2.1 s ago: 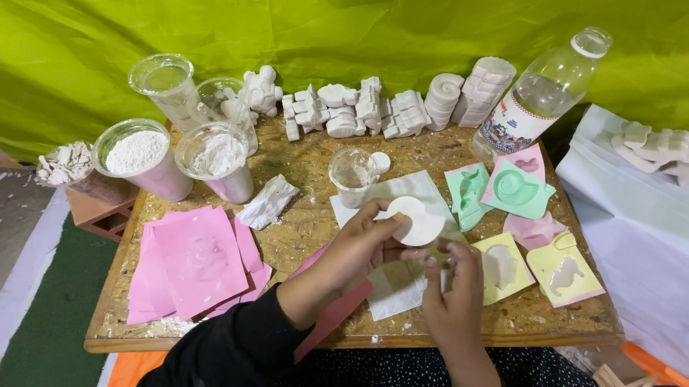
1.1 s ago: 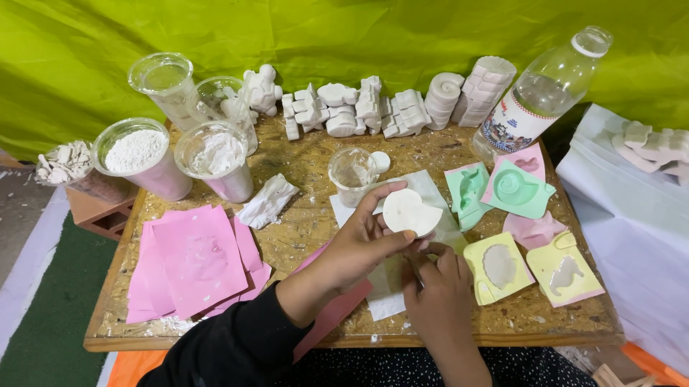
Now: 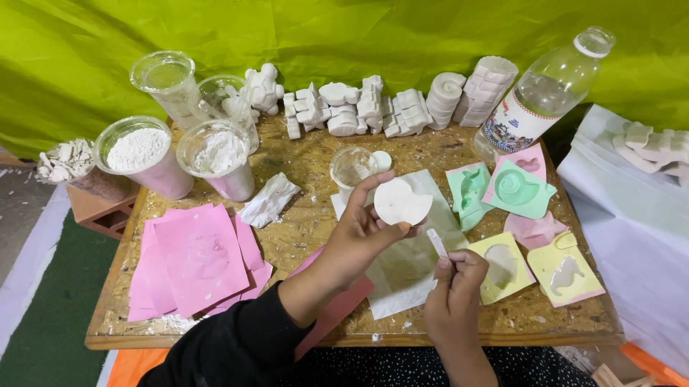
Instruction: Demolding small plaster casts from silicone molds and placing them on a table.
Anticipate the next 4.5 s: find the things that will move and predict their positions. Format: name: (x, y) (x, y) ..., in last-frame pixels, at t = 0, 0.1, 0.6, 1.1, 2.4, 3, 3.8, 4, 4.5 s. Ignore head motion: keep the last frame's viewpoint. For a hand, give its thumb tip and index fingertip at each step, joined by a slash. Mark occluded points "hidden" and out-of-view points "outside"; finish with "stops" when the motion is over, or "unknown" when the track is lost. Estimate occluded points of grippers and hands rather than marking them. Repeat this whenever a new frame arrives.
white plaster snail cast: (402, 203) (402, 203) (403, 207) (393, 212) (377, 261) (380, 271) (454, 81) (453, 75) (444, 80)
small clear plastic stick: (437, 244) (439, 245) (430, 256) (421, 269) (425, 278) stops
left hand: (408, 227)/(393, 176) (405, 225)/(393, 176) (399, 217)/(399, 183) (388, 202)/(400, 182) (378, 230)/(416, 224) (380, 253)/(403, 216) (383, 216)/(413, 225) (387, 224)/(411, 235) (381, 233)/(408, 243)
right hand: (444, 264)/(449, 258) (445, 265)/(449, 258) (437, 272)/(445, 263) (405, 270)/(419, 267) (404, 317)/(439, 265) (371, 301)/(403, 249) (502, 94)/(450, 90) (496, 81)/(449, 82) (472, 77)/(440, 83)

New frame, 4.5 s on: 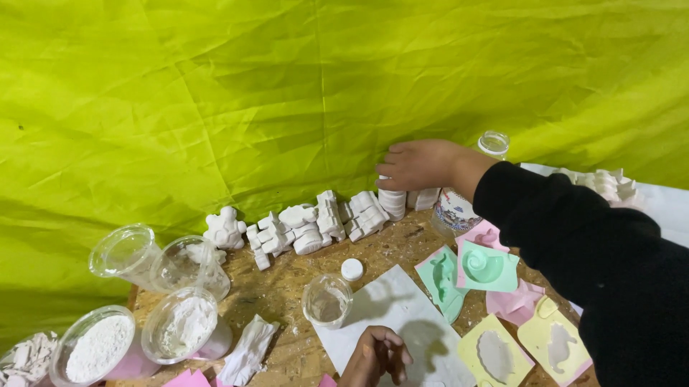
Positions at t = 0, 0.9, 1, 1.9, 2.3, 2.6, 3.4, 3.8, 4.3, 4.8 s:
narrow pink paper sheet: (327, 382) (327, 382) (327, 382) (327, 382) (327, 382) (327, 382) (327, 382) (327, 382) outside outside
left hand: (367, 344)/(397, 343) (360, 339)/(396, 342) (360, 340)/(396, 342) (359, 338)/(396, 340) (385, 346)/(395, 344) (396, 356)/(404, 355) outside/(422, 386) outside outside (465, 353)/(454, 326)
right hand: (408, 169)/(383, 181) (413, 173)/(382, 188) (418, 175)/(381, 187) (415, 185)/(385, 187) (432, 215)/(388, 206) (515, 348)/(518, 302) outside outside outside outside

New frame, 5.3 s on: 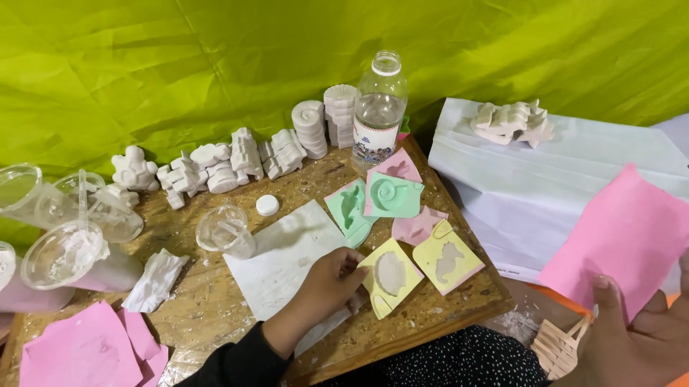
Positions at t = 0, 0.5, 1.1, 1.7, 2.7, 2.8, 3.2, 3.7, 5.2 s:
narrow pink paper sheet: (621, 243) (507, 258) (507, 255) (453, 273) (402, 309) (395, 339) (444, 272) hidden (375, 261)
yellow shell silicone mold: (389, 275) (388, 275) (389, 273) (387, 274) (388, 249) (385, 271) (385, 266) (384, 269) (359, 286)
left hand: (367, 268)/(366, 271) (365, 269)/(365, 268) (365, 272)/(371, 256) (366, 273)/(367, 268) (360, 269)/(365, 261) (360, 267)/(365, 258) (362, 265)/(367, 257) (363, 268)/(362, 266) (355, 252)/(363, 249)
right hand: (598, 277)/(685, 251) (531, 291)/(550, 282) (522, 272)/(536, 284) (483, 294)/(491, 298) (443, 309)/(459, 309) (438, 322)/(455, 318) (477, 339)/(466, 294) unknown

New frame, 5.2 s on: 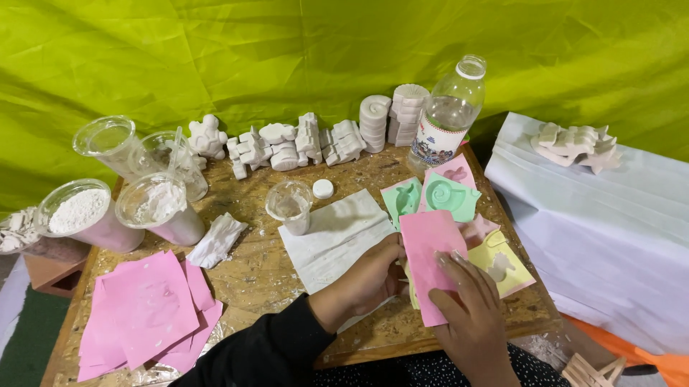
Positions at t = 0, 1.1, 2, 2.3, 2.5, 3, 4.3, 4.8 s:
narrow pink paper sheet: (434, 261) (434, 268) (577, 200) (573, 195) (570, 193) (569, 198) (563, 193) (563, 193)
yellow shell silicone mold: (412, 284) hidden (580, 194) (575, 190) stops
left hand: (411, 250)/(419, 249) (401, 235)/(425, 251) (395, 238)/(417, 270) (398, 239)/(419, 270) (398, 241)/(422, 271) (400, 242)/(421, 273) (410, 247)/(425, 269) (414, 249)/(423, 269)
right hand: (441, 300)/(435, 298) (455, 288)/(430, 265) (580, 200)/(583, 200) (584, 185)/(589, 195) (580, 180)/(592, 198) (578, 189)/(619, 198) (534, 271)/(524, 273) (530, 273)/(522, 276)

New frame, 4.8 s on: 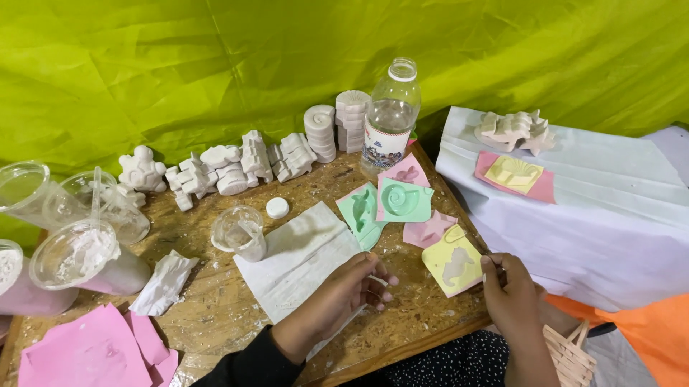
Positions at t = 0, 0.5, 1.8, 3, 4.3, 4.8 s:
yellow seahorse silicone mold: (454, 263) (453, 263) (327, 328) outside hidden hidden
plaster-stained pink paper sheet: (95, 350) (95, 350) (95, 350) outside (302, 306) (311, 301)
left hand: (371, 257)/(383, 275) (372, 256)/(383, 275) (323, 303)/(336, 293) outside (266, 303)/(309, 279) (290, 300)/(318, 288)
right hand: (486, 260)/(480, 264) (487, 257)/(480, 267) (372, 282)/(368, 294) outside/(112, 384) (332, 354)/(327, 351) (337, 334)/(312, 320)

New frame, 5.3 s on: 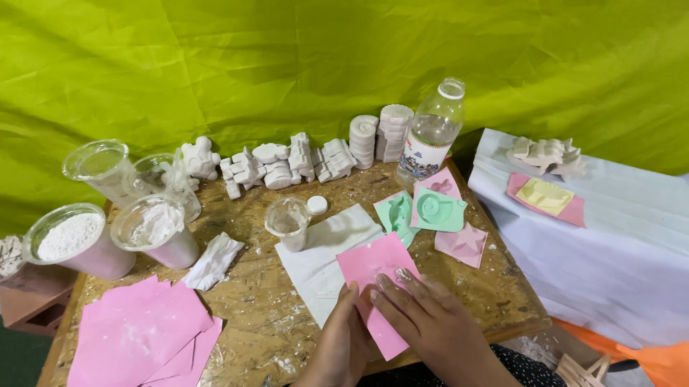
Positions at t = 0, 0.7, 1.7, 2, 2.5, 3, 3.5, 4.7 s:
yellow seahorse silicone mold: hidden (541, 207) (613, 209) stops
plaster-stained pink paper sheet: (382, 288) (534, 216) (613, 214) stops
left hand: (355, 283)/(381, 273) (366, 281)/(396, 281) (364, 285)/(390, 288) (365, 287)/(391, 290) (366, 285)/(393, 288) (369, 284)/(393, 287) (369, 285)/(392, 287) (315, 296)/(325, 290)
right hand: (394, 316)/(378, 294) (547, 221)/(542, 214) (624, 208)/(629, 210) (621, 211)/(636, 224) (647, 238)/(641, 222) (660, 219)/(645, 207) (607, 241)/(612, 228) (425, 262)/(420, 251)

